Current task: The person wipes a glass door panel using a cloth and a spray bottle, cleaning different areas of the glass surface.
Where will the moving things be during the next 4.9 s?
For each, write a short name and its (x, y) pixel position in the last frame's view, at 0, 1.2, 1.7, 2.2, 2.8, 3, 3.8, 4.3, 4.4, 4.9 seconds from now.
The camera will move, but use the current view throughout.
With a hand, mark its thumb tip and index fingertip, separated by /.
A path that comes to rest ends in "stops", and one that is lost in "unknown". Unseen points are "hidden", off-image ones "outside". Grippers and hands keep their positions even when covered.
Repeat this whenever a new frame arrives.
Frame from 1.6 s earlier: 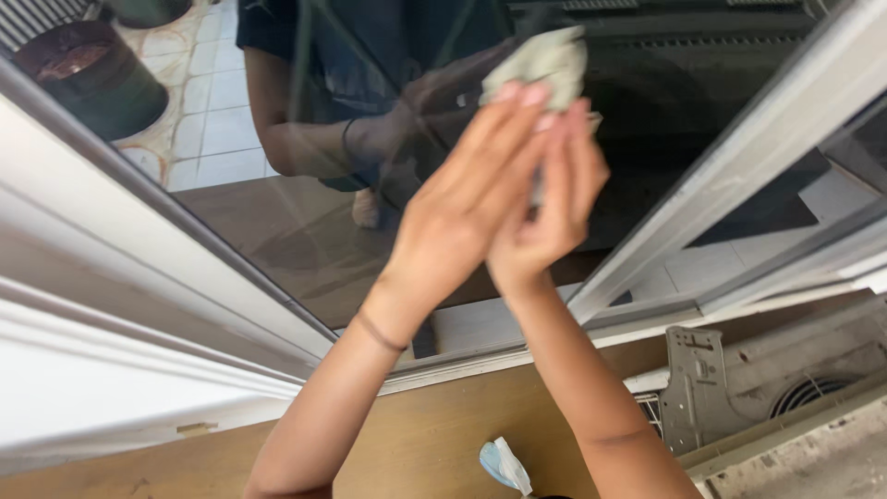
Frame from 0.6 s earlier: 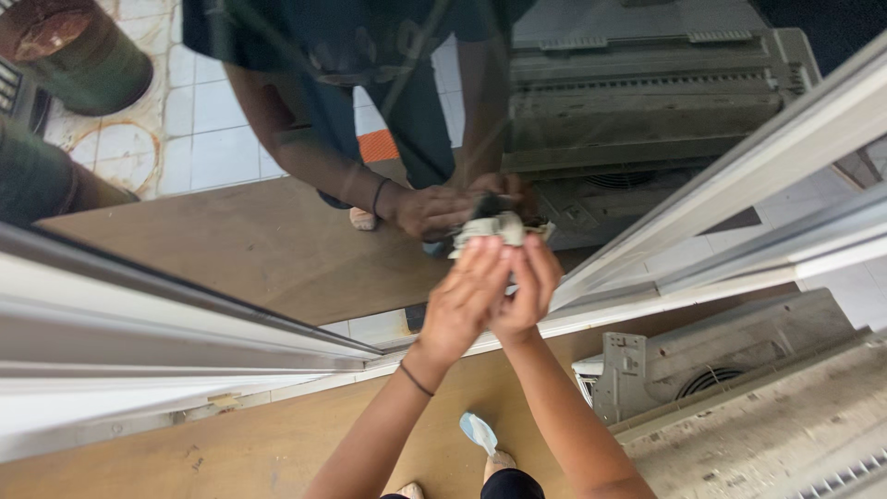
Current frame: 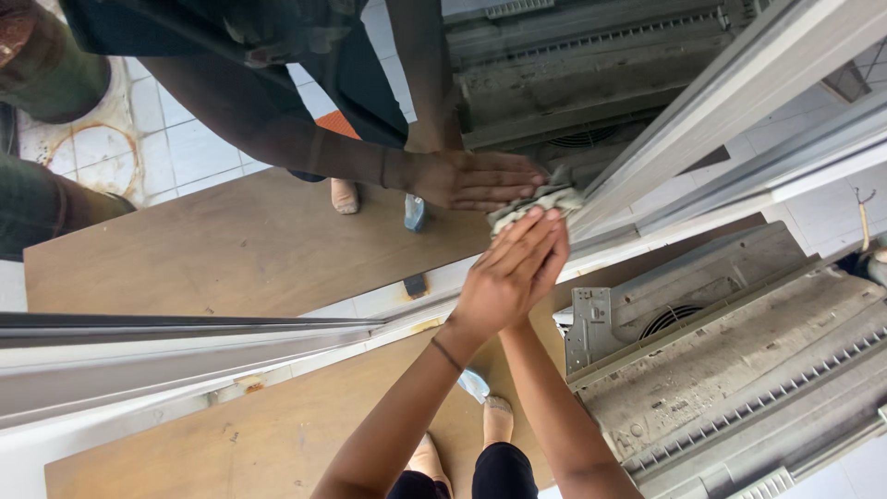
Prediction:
gray-green cleaning cloth: (538, 207) (351, 251) (556, 178) (375, 219) (257, 295) (223, 285) outside hidden hidden hidden
left hand: (549, 259)/(553, 230) (374, 312)/(340, 267) (591, 248)/(588, 190) (388, 296)/(357, 244) (249, 352)/(247, 320) (214, 355)/(207, 310) outside unknown
right hand: (504, 245)/(535, 226) (369, 304)/(357, 261) (531, 219)/(547, 198) (364, 272)/(371, 231) (273, 327)/(229, 314) (241, 324)/(194, 304) outside unknown

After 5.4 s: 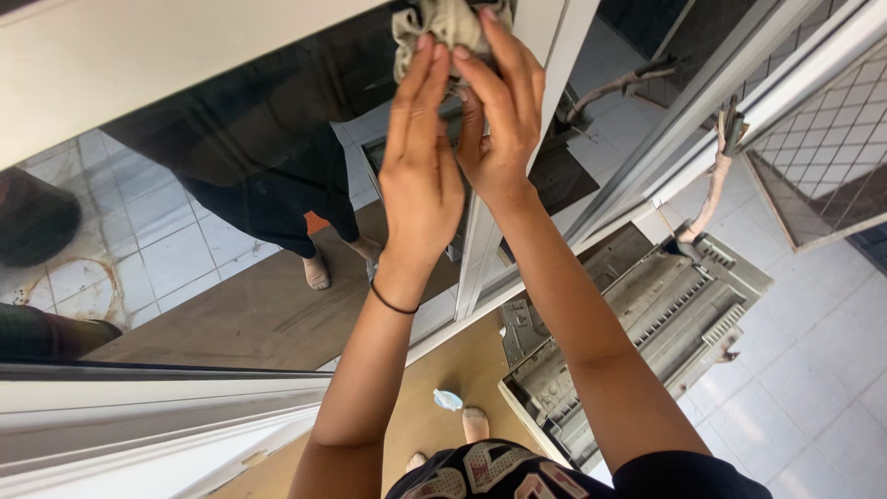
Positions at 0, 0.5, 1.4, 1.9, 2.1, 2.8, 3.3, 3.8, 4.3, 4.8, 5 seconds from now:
gray-green cleaning cloth: (449, 33) (435, 155) (419, 309) (418, 353) (420, 361) (425, 366) (460, 329) (528, 284) (525, 244) (520, 193) (519, 204)
spray bottle of blue glass cleaner: (448, 399) (448, 399) (448, 399) (448, 399) (448, 399) (457, 336) (486, 322) (576, 267) (620, 237) (619, 179) (627, 186)
left hand: (427, 134)/(442, 65) (422, 223)/(426, 171) (420, 322)/(398, 304) (417, 353)/(402, 351) (421, 361)/(406, 358) (425, 370)/(414, 365) (463, 343)/(458, 334) (531, 297)/(529, 291) (508, 243)/(510, 235) (516, 206)/(509, 204) (513, 216)/(505, 212)
right hand: (462, 77)/(456, 54) (445, 177)/(433, 167) (426, 325)/(428, 312) (446, 353)/(449, 344) (449, 358)/(454, 345) (451, 351)/(458, 338) (471, 352)/(481, 325) (541, 299)/(553, 274) (612, 225)/(608, 207) (611, 164)/(608, 155) (651, 162)/(645, 148)

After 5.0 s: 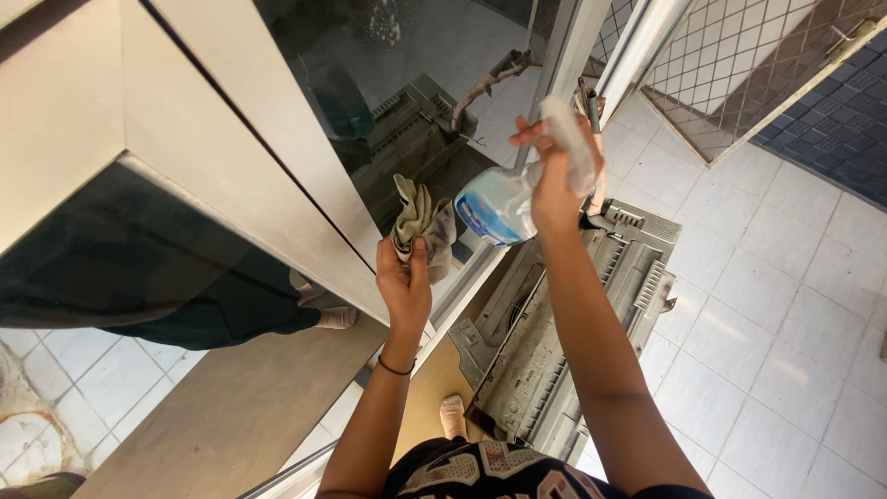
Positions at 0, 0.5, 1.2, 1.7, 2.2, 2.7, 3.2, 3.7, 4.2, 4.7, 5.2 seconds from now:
gray-green cleaning cloth: (423, 223) (422, 249) (436, 278) (439, 296) (404, 333) (411, 345) (427, 337) (446, 317) (499, 261) (465, 158) (455, 118)
spray bottle of blue glass cleaner: (516, 193) (524, 218) (516, 265) (483, 252) (415, 283) (432, 312) (443, 311) (467, 376) stops
left hand: (420, 240)/(412, 235) (416, 258)/(410, 249) (438, 285)/(431, 283) (438, 302)/(430, 302) (406, 339)/(398, 340) (411, 354)/(406, 353) (428, 344)/(423, 341) (453, 325)/(444, 322) (505, 290)/(499, 275) (440, 232)/(440, 202) (419, 221)/(422, 187)
right hand: (548, 140)/(536, 124) (557, 170)/(544, 167) (517, 243)/(511, 237) (473, 271)/(479, 265) (423, 323)/(426, 313) (433, 342)/(438, 336) (441, 342)/(446, 336) (457, 324)/(454, 319) (519, 277)/(497, 268) (455, 194)/(464, 155) (446, 140)/(439, 122)

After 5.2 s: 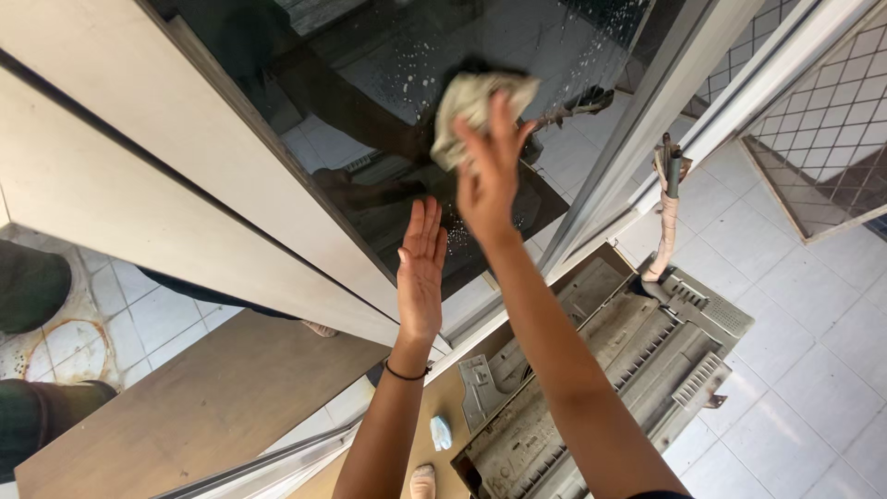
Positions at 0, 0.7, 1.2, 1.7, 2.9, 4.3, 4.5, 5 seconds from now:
gray-green cleaning cloth: (480, 116) (460, 41) (414, 183) (358, 102) (479, 219) (457, 241) (516, 206) (467, 256)
left hand: (399, 252)/(420, 204) (388, 215)/(425, 162) (392, 259)/(431, 222) (373, 241)/(409, 188) (446, 264)/(462, 251) (424, 295)/(447, 282) (436, 284)/(458, 270) (443, 286)/(463, 277)
right hand: (465, 145)/(455, 119) (446, 101)/(423, 55) (395, 222)/(381, 215) (354, 161)/(332, 153) (469, 230)/(487, 207) (450, 263)/(443, 244) (506, 215)/(525, 203) (471, 250)/(475, 243)

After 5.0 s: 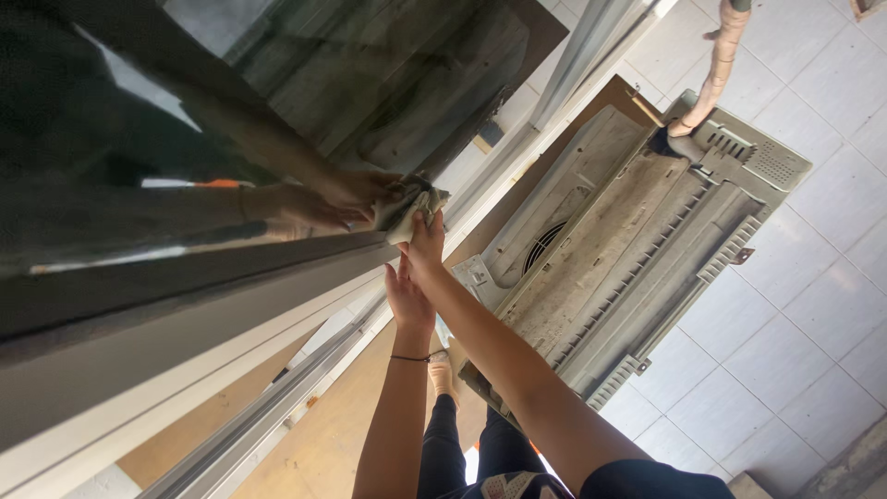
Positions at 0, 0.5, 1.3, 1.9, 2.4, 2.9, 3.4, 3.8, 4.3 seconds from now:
gray-green cleaning cloth: (414, 216) (537, 112) outside outside outside (346, 96) outside outside hidden
left hand: (387, 267)/(413, 245) (418, 252)/(446, 229) (480, 228)/(511, 155) (536, 305)/(509, 181) (510, 340)/(472, 216) (431, 361)/(388, 235) (430, 383)/(402, 264) (461, 378)/(444, 278) (458, 365)/(441, 282)
right hand: (418, 210)/(422, 195) (550, 96)/(556, 81) (618, 31)/outside outside outside (354, 154)/(359, 101) outside outside unknown

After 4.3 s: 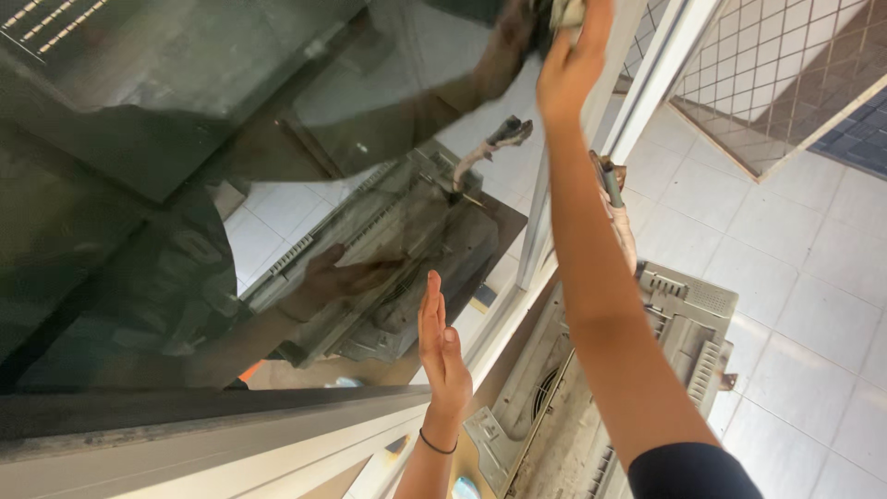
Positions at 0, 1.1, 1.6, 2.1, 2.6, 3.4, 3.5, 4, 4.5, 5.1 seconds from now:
gray-green cleaning cloth: hidden (518, 213) (491, 152) (506, 208) (491, 225) (460, 261) (451, 248) (449, 270) (468, 244) (469, 337)
left hand: (449, 324)/(436, 279) (477, 337)/(470, 309) (485, 309)/(481, 291) (494, 295)/(488, 286) (467, 311)/(463, 304) (464, 327)/(458, 319) (464, 329)/(458, 320) (450, 334)/(449, 329) (457, 329)/(457, 324) (453, 332)/(452, 333)

